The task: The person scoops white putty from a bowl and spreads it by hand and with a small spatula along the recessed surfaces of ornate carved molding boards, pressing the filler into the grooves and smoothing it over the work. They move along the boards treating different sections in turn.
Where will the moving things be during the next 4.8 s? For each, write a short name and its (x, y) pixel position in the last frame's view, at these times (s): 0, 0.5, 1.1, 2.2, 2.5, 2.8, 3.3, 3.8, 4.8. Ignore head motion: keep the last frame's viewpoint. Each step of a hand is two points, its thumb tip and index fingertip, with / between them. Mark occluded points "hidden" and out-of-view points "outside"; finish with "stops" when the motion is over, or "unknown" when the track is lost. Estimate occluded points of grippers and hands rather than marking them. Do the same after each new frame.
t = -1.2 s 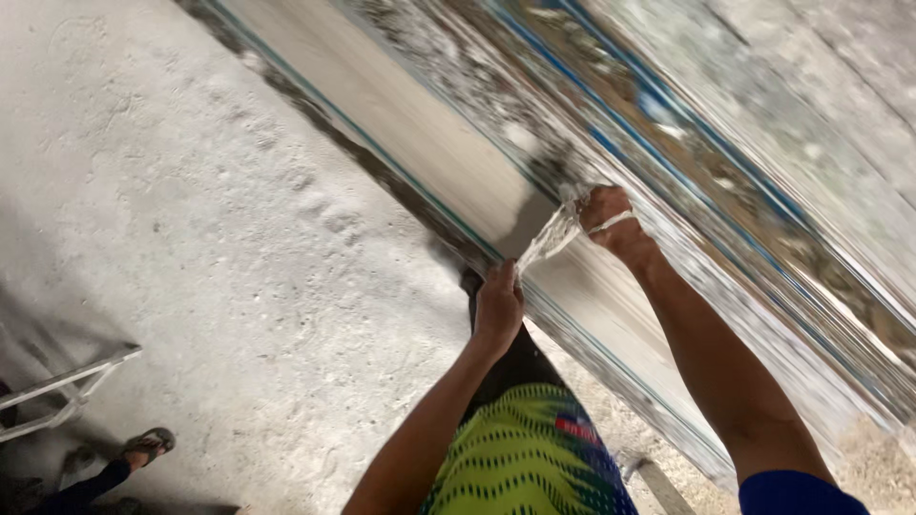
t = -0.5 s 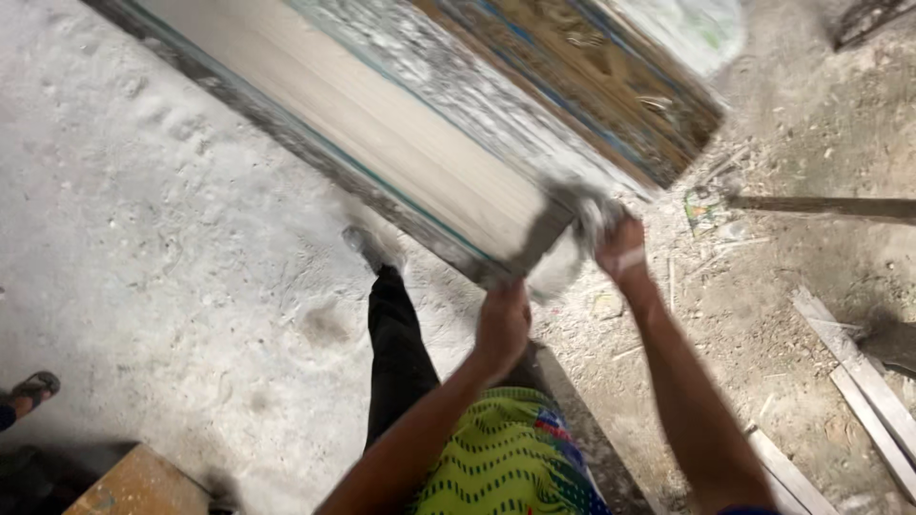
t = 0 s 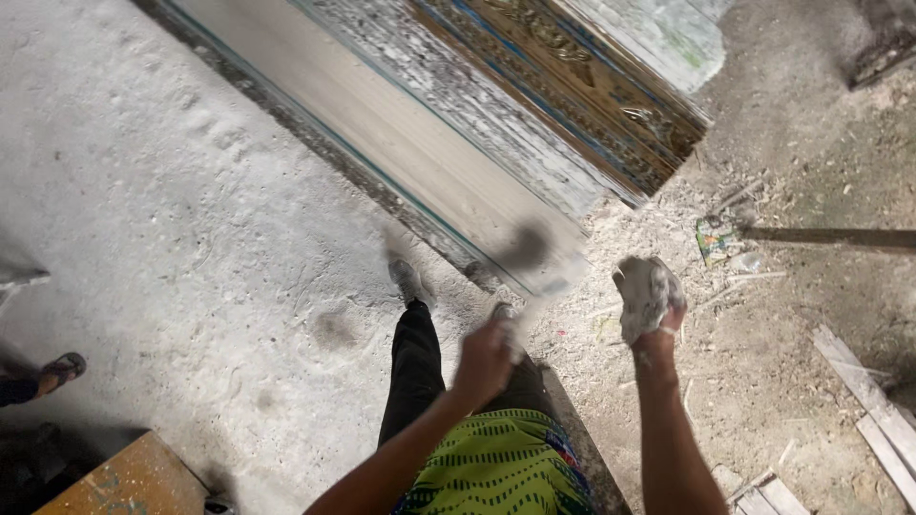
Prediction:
putty-covered flat scraper: (504, 323) (376, 218) (238, 125) outside outside outside outside outside (337, 82)
left hand: (516, 332)/(518, 324) (353, 278)/(359, 252) (232, 179)/(238, 160) outside outside outside outside outside (297, 106)/(295, 90)
right hand: (640, 277)/(656, 272) (587, 265)/(619, 239) (342, 94)/(347, 55) (271, 29)/(271, 7) outside outside outside outside (381, 58)/(399, 59)

